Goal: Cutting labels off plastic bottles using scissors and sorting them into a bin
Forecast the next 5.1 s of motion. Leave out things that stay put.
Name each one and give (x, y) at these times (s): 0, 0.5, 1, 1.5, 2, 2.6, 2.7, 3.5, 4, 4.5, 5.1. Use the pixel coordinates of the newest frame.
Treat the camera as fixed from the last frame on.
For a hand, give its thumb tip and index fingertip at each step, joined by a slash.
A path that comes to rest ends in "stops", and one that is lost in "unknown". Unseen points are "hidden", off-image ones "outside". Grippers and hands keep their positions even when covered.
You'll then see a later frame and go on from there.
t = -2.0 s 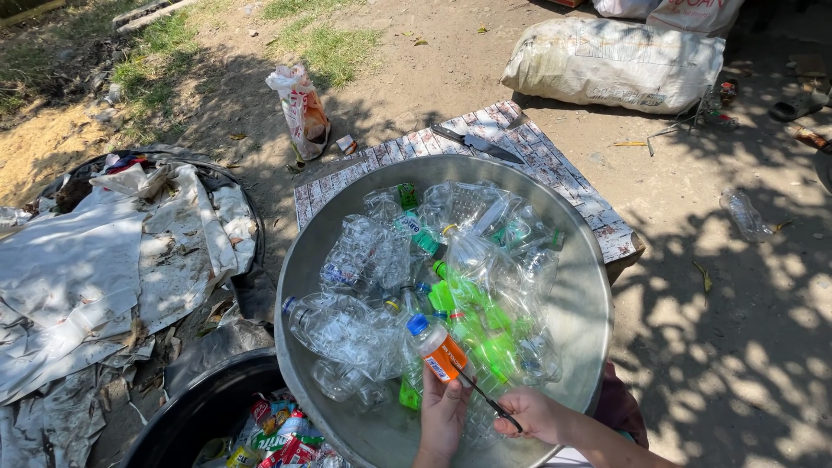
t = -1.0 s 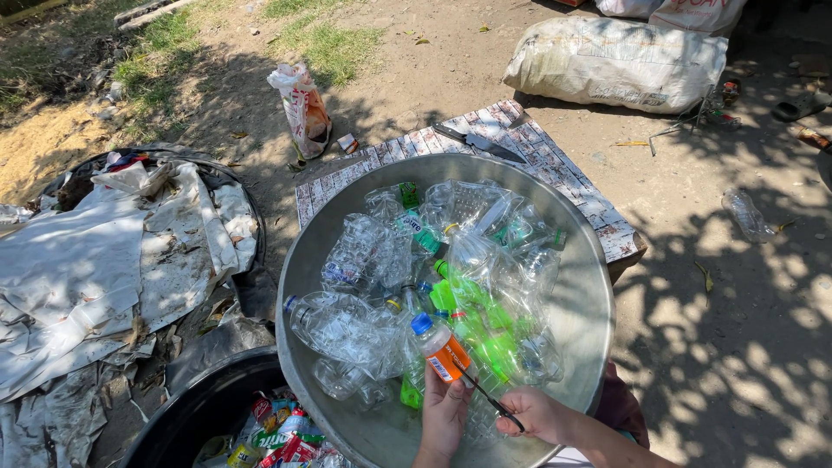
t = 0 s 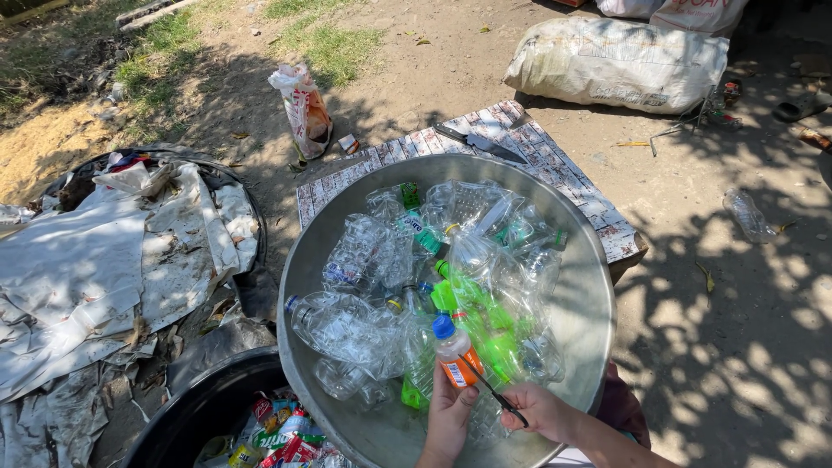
small clear bottle with blue cap: (458, 360) (450, 358) (449, 357) (448, 358) (454, 355) (448, 361) (447, 362) (452, 364) (451, 367) (452, 370) (447, 377)
black scissors: (498, 396) (499, 389) (499, 386) (501, 370) (512, 349) (491, 357) (492, 358) (511, 353) (518, 350) (524, 350) (533, 345)
orange bottle label: (462, 369) (456, 364) (456, 365) (457, 358) (460, 363) (462, 362) (464, 361) (482, 359) stops
left hand: (476, 390)/(448, 349) (466, 388)/(444, 350) (463, 386)/(444, 350) (455, 386)/(443, 355) (463, 386)/(446, 352) (459, 387)/(439, 357) (459, 386)/(438, 357) (442, 383)/(446, 355) (448, 384)/(447, 358) (439, 382)/(451, 356) (448, 384)/(446, 357)
right hand: (501, 421)/(513, 419) (497, 407)/(510, 412) (497, 405)/(508, 410) (501, 391)/(505, 404) (493, 371)/(493, 339) (471, 378)/(483, 344) (473, 378)/(485, 345) (488, 369)/(499, 343) (492, 365)/(501, 338) (497, 363)/(509, 333) (505, 356)/(516, 329)

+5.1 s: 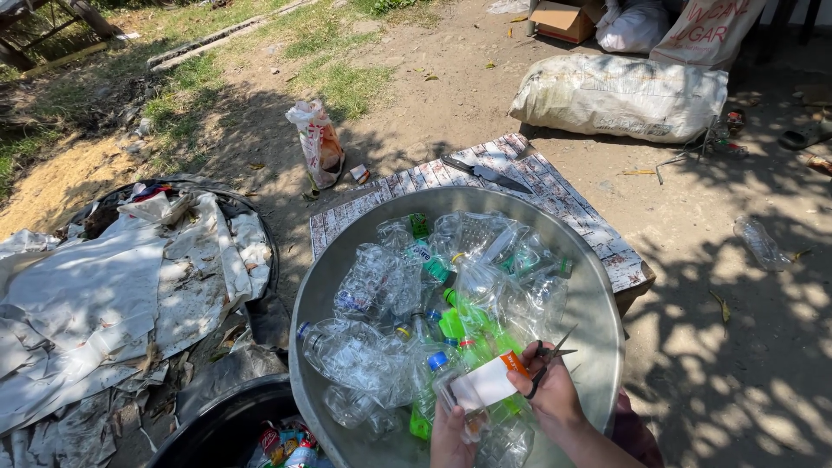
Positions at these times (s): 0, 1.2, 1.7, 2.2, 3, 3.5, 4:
black scissors: (543, 367) (520, 376) (523, 374) stops
orange bottle label: (491, 381) (499, 378) (503, 377) stops
right hand: (515, 377)/(526, 351) (499, 393)/(510, 364) (500, 391)/(512, 363) stops

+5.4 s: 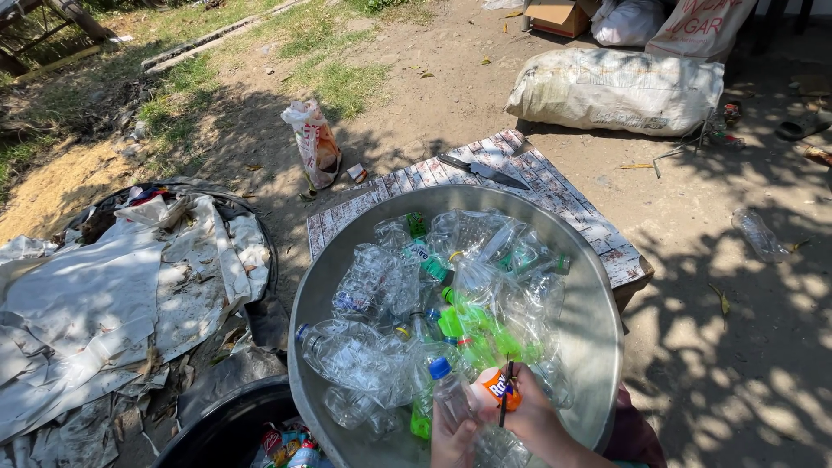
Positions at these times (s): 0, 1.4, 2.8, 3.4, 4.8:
small clear bottle with blue cap: (455, 402) (462, 401) (471, 405) (469, 405) (465, 402)
black scissors: (507, 391) (518, 387) (525, 379) (526, 375) (518, 381)
orange bottle label: (498, 389) (509, 385) stops
left hand: (474, 420)/(453, 382) (473, 418)/(462, 385) (490, 428)/(470, 386) (482, 425)/(470, 387) (481, 422)/(467, 383)
right hand: (485, 417)/(498, 376) (493, 406)/(501, 366) (501, 393)/(506, 364) (504, 395)/(502, 371) (496, 401)/(501, 372)

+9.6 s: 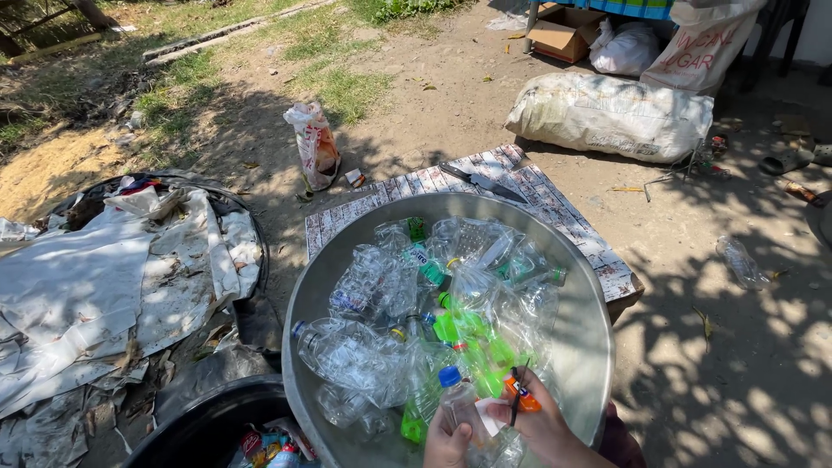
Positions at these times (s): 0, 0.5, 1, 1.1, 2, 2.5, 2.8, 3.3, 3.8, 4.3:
right hand: (494, 410)/(505, 377) (496, 408)/(494, 379) (486, 412)/(498, 381) (487, 411)/(497, 381) (493, 410)/(497, 377) (493, 412)/(496, 385) (493, 414)/(494, 385) stops

